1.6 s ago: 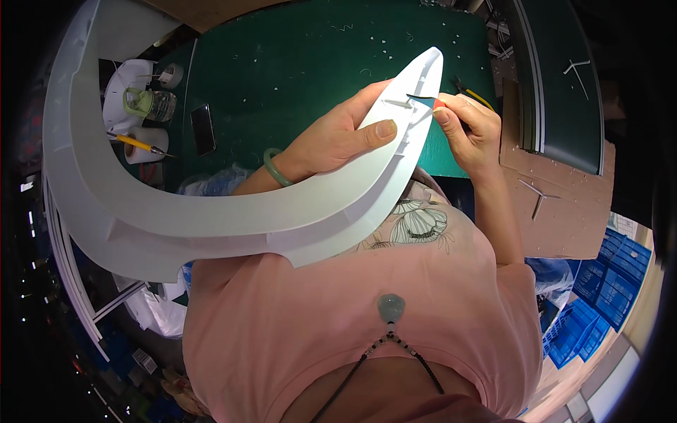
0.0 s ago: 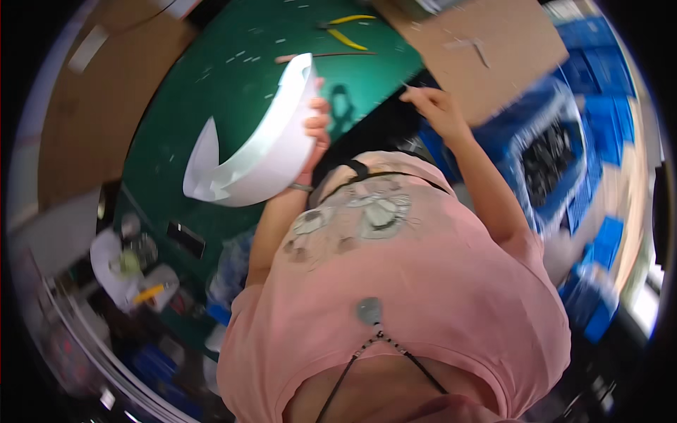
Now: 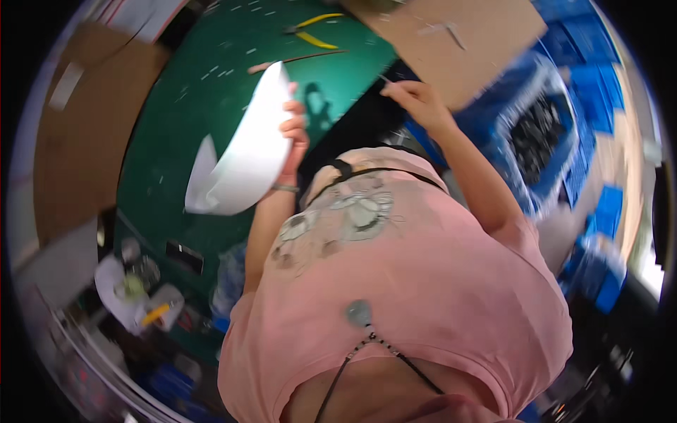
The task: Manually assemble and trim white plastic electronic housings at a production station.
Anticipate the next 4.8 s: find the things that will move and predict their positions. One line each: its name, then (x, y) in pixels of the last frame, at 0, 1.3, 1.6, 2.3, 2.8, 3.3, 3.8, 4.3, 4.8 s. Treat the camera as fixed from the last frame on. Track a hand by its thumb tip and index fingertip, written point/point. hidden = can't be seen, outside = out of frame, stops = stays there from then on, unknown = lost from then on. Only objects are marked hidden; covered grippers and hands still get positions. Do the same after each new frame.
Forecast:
white U-shaped plastic housing: (238, 180) (287, 152) (287, 152) (287, 152) (287, 152) (287, 152) (287, 152) (287, 152) (296, 146)
red-handled trimming knife: (387, 80) hidden (427, 132) (364, 87) (298, 48) (296, 67) (241, 94) (278, 104) (298, 59)
grey plastic insert: hidden hidden (418, 155) (372, 114) (294, 56) (288, 59) (274, 68) (274, 68) (293, 57)
grey plastic insert: hidden hidden hidden (287, 279) (220, 280) (260, 116) (262, 126) (227, 154) (199, 153)
left hand: (264, 110)/(291, 86) (223, 303)/(224, 302) (276, 277)/(271, 279) (300, 283)/(287, 275) (232, 274)/(220, 273) (272, 120)/(259, 120) (247, 131)/(257, 118) (219, 144)/(229, 139) (206, 144)/(198, 160)
right hand: (389, 87)/(387, 91) (530, 120)/(534, 120) (430, 154)/(414, 141) (368, 109)/(369, 107) (289, 61)/(309, 50) (291, 70)/(309, 56) (243, 107)/(247, 107) (274, 112)/(260, 104) (291, 65)/(292, 48)

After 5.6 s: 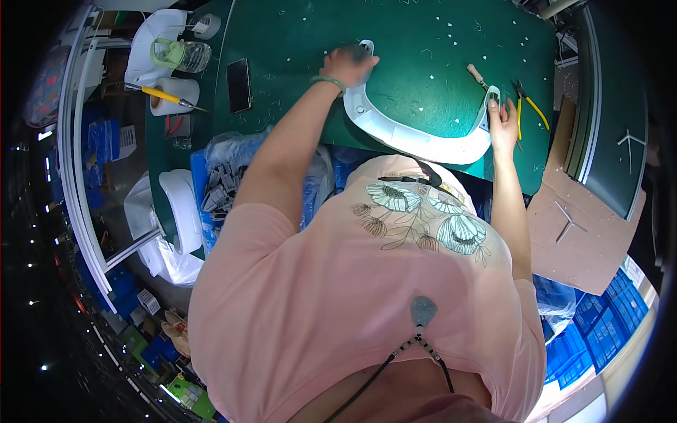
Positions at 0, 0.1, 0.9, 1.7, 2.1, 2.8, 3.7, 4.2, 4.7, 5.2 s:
white U-shaped plastic housing: (410, 141) (420, 152) (414, 158) (399, 138) (440, 87) (405, 176) (375, 174) (376, 174) (375, 174) (359, 160)
red-handled trimming knife: hidden hidden (526, 98) (539, 144) (512, 164) hidden (551, 190) (537, 194) (546, 193) (545, 192)
grey plastic insert: (494, 100) (494, 103) (497, 122) (514, 144) (515, 146) (516, 151) (530, 218) (521, 220) stops
grey plastic insert: (360, 52) (368, 47) (331, 77) (367, 17) (364, 33) (356, 75) hidden hidden hidden outside
left hand: (373, 61)/(348, 49) (374, 57)/(364, 48) (495, 133)/(496, 80) (351, 122)/(365, 126) (418, 126)/(413, 89) (413, 195)/(424, 180) (392, 217)/(413, 204) (391, 227)/(415, 209) (392, 224)/(415, 204) (394, 216)/(409, 201)
right hand: (493, 97)/(508, 94) (509, 104)/(506, 105) (504, 98)/(504, 104) (514, 129)/(508, 124) (499, 154)/(488, 152) (534, 136)/(511, 129) (529, 192)/(530, 184) (507, 200)/(506, 195) (514, 196)/(515, 196) (537, 193)/(540, 182)

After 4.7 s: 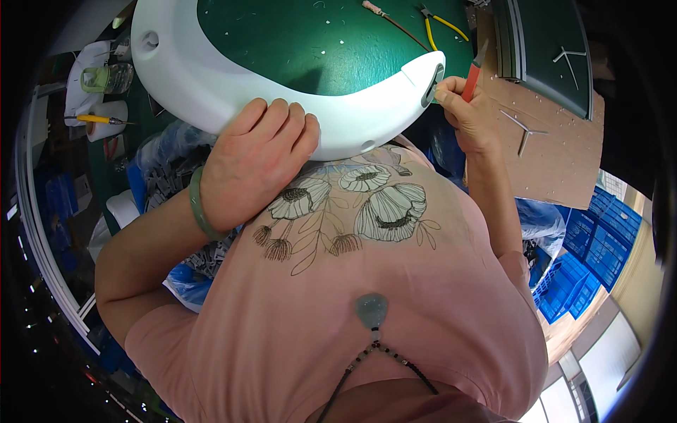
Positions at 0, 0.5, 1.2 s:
white U-shaped plastic housing: (264, 108) (247, 107) (269, 100)
red-handled trimming knife: (473, 76) (483, 96) outside
grey plastic insert: (433, 86) (429, 78) (451, 114)
left hand: (290, 147)/(305, 114) (298, 145)/(307, 122) (308, 147)/(322, 125)
right hand: (437, 90)/(439, 92) (475, 100)/(474, 88) outside

